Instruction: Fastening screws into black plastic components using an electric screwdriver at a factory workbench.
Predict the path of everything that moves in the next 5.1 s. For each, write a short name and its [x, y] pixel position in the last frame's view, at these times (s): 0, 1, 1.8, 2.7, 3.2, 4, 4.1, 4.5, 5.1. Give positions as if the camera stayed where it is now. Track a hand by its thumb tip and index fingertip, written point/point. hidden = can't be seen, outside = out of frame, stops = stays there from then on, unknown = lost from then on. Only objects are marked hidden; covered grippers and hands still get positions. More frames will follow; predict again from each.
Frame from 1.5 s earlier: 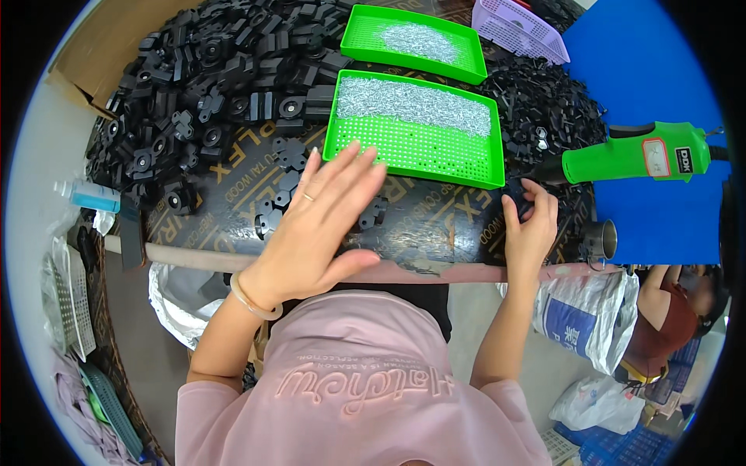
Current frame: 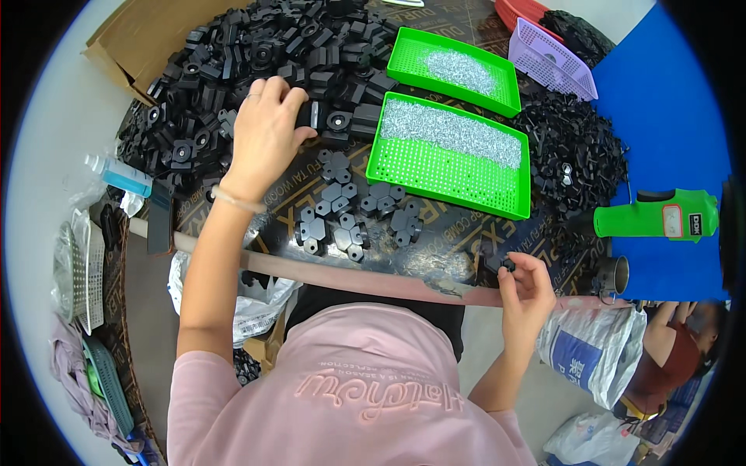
black plastic housing: [308, 114] [428, 270] [422, 275] [439, 273] [442, 287] [421, 236] [418, 229] stops
black plastic housing: [205, 142] [205, 142] [205, 142] [205, 142] [205, 142] [205, 142] [205, 142] [253, 145] [270, 162]
black two-pronged plastic clip: [507, 264] [469, 271] [451, 276] [456, 276] [453, 287] hidden hidden hidden hidden
black two-pronged plastic clip: hidden hidden hidden hidden hidden hidden hidden [553, 256] [569, 267]
left hand: [305, 129]/[301, 97] [420, 299]/[413, 263] [429, 303]/[431, 242] [432, 300]/[441, 248] [436, 304]/[455, 258] [408, 269]/[436, 207] [390, 244]/[402, 186] [266, 156]/[247, 141] [279, 163]/[264, 147]
right hand: [503, 271]/[512, 261] [463, 285]/[474, 245] [437, 308]/[458, 271] [434, 302]/[456, 269] [434, 290]/[444, 271] [554, 248]/[563, 245] [546, 252]/[552, 250] [547, 264]/[552, 257] [590, 274]/[579, 256]

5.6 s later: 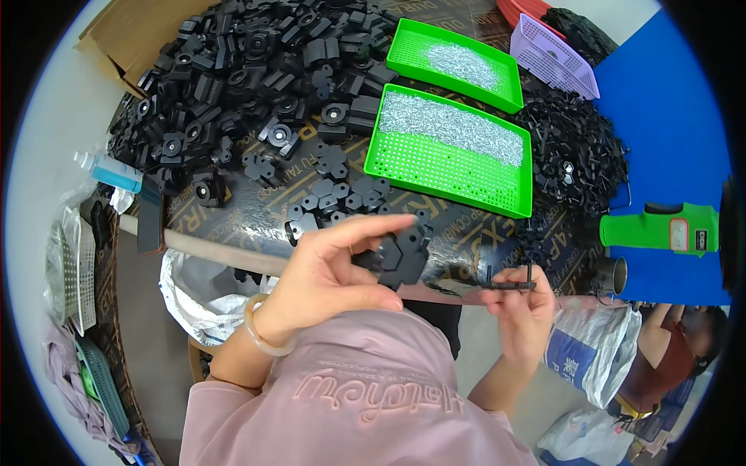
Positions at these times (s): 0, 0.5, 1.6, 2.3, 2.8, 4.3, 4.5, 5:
black plastic housing: [396, 256] [435, 281] [434, 292] [476, 243] [440, 212] stops
black plastic housing: [261, 169] [261, 169] [261, 169] [261, 169] [256, 164] [447, 288] [438, 303] [441, 313]
black two-pronged plastic clip: [509, 282] [484, 289] [456, 293] [489, 246] hidden hidden hidden hidden
black two-pronged plastic clip: hidden hidden hidden hidden [484, 259] [508, 307] [501, 318] [467, 335]
left hand: [397, 305]/[409, 218] [436, 320]/[444, 256] [445, 330]/[447, 261] [431, 279]/[456, 263] [273, 171]/[243, 143] [418, 273]/[447, 244] [409, 252]/[452, 266] [428, 255]/[451, 298]
right hand: [513, 292]/[510, 273] [495, 289]/[491, 266] [455, 294]/[467, 277] [469, 265]/[488, 232] [471, 250]/[484, 227] [520, 314]/[527, 289] [532, 318]/[524, 296] [467, 345]/[481, 309]

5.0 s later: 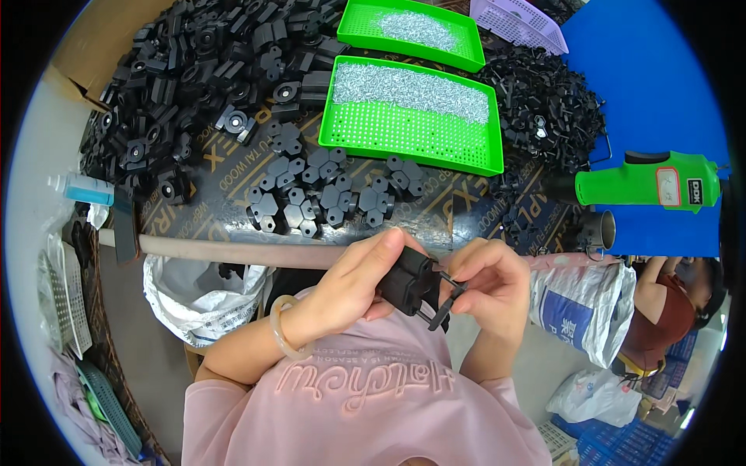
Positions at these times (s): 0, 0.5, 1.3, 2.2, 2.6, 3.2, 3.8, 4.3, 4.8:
black plastic housing: [408, 281] [412, 285] [407, 261] [457, 221] [455, 212] [445, 186] [431, 179] stops
black plastic housing: [235, 122] [235, 122] [235, 122] [238, 127] [226, 129] [256, 172] [336, 249] [398, 256] [402, 266]
black two-pronged plastic clip: [445, 303] [439, 297] [437, 260] [474, 227] [470, 218] hidden hidden hidden hidden
left hand: [391, 221]/[425, 265] [398, 231]/[420, 272] [407, 256]/[407, 222] [248, 134]/[237, 102] [236, 131]/[220, 99] [274, 195]/[247, 138] [357, 280]/[327, 210] [402, 289]/[404, 219] [420, 295]/[421, 231]
right hand: [446, 314]/[457, 273] [434, 307]/[444, 267] [417, 283]/[432, 236] [476, 227]/[474, 204] [479, 216]/[476, 197] [451, 207]/[461, 185] [494, 214]/[503, 205] [496, 207]/[509, 205] [537, 216]/[529, 209]

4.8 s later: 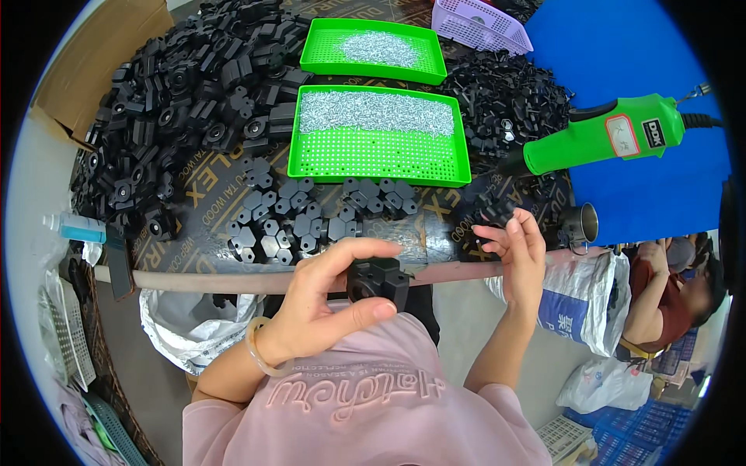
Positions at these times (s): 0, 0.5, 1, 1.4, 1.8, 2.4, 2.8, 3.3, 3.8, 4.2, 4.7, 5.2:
black plastic housing: [378, 283] [388, 269] [400, 286] [397, 289] [391, 289] [385, 271] [399, 271] [393, 250] [387, 228] stops
black plastic housing: [160, 225] [160, 225] [160, 225] [160, 225] [160, 225] [160, 225] [160, 225] [160, 225] [156, 223] [202, 222] [341, 259] [365, 265]
black two-pronged plastic clip: hidden [500, 235] [429, 300] [428, 295] [419, 295] [408, 263] hidden hidden hidden hidden hidden hidden
black two-pronged plastic clip: hidden hidden hidden hidden hidden hidden hidden hidden [489, 240] [482, 254] [416, 267] [400, 280]
left hand: [393, 310]/[390, 249] [368, 251]/[395, 232] [382, 254]/[402, 258] [380, 252]/[397, 262] [383, 262]/[389, 265] [387, 288]/[394, 244] [385, 286]/[397, 251] [371, 255]/[386, 224] [182, 222]/[138, 209] [216, 227]/[201, 182] [349, 296]/[357, 212] [367, 297]/[382, 220]
right hand: [511, 218]/[504, 213] [524, 210]/[509, 201] [435, 296]/[433, 261] [429, 288]/[424, 258] [414, 294]/[424, 264] [408, 293]/[411, 258] [402, 277]/[409, 258] [458, 241]/[478, 226] [499, 234]/[501, 232] [510, 236]/[490, 239] [432, 266]/[433, 239] [404, 281]/[405, 258]

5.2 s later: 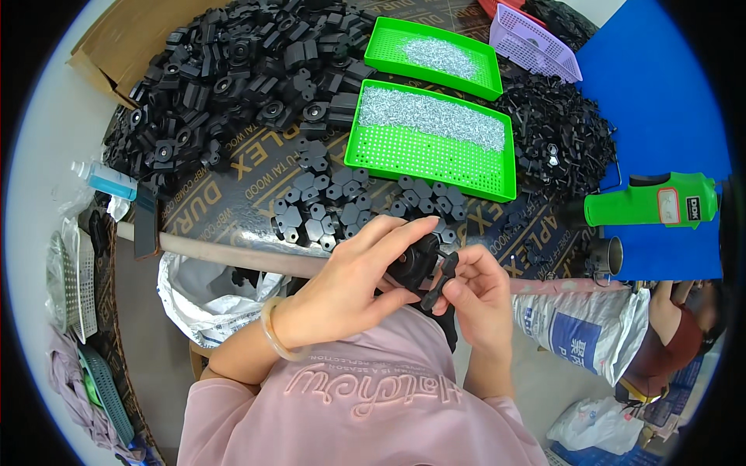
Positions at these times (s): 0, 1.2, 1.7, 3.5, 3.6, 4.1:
black plastic housing: [414, 261] [427, 274] [491, 246] [480, 218] stops
black plastic housing: hidden hidden hidden [405, 255] [409, 258] [417, 265]
black two-pronged plastic clip: [439, 282] [448, 274] [507, 248] hidden hidden hidden
black two-pronged plastic clip: hidden hidden hidden [500, 277] [480, 283] [482, 299]
left hand: [405, 294]/[434, 221] [418, 301]/[434, 237] [331, 185]/[329, 156] [399, 283]/[419, 224] [408, 287]/[422, 223] [421, 299]/[428, 233]
right hand: [444, 283]/[448, 261] [433, 294]/[447, 261] [487, 258]/[507, 229] [502, 289]/[512, 268] [480, 305]/[493, 275] [504, 302]/[494, 264]

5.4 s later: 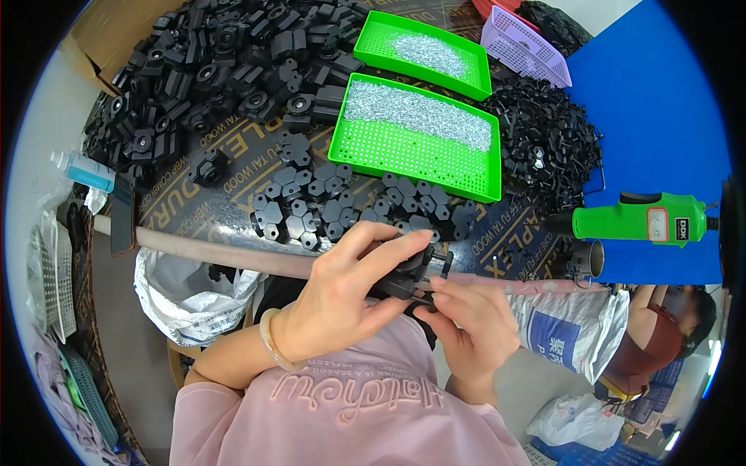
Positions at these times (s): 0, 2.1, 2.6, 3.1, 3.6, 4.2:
black plastic housing: [210, 167] [189, 179] [196, 173] [262, 211] [373, 280] [375, 280]
black two-pronged plastic clip: hidden hidden hidden hidden [519, 262] [521, 277]
left hand: [395, 291]/[424, 236] [211, 184]/[212, 157] [211, 177]/[198, 147] [235, 223]/[240, 153] [364, 316]/[387, 244] [380, 299]/[403, 234]

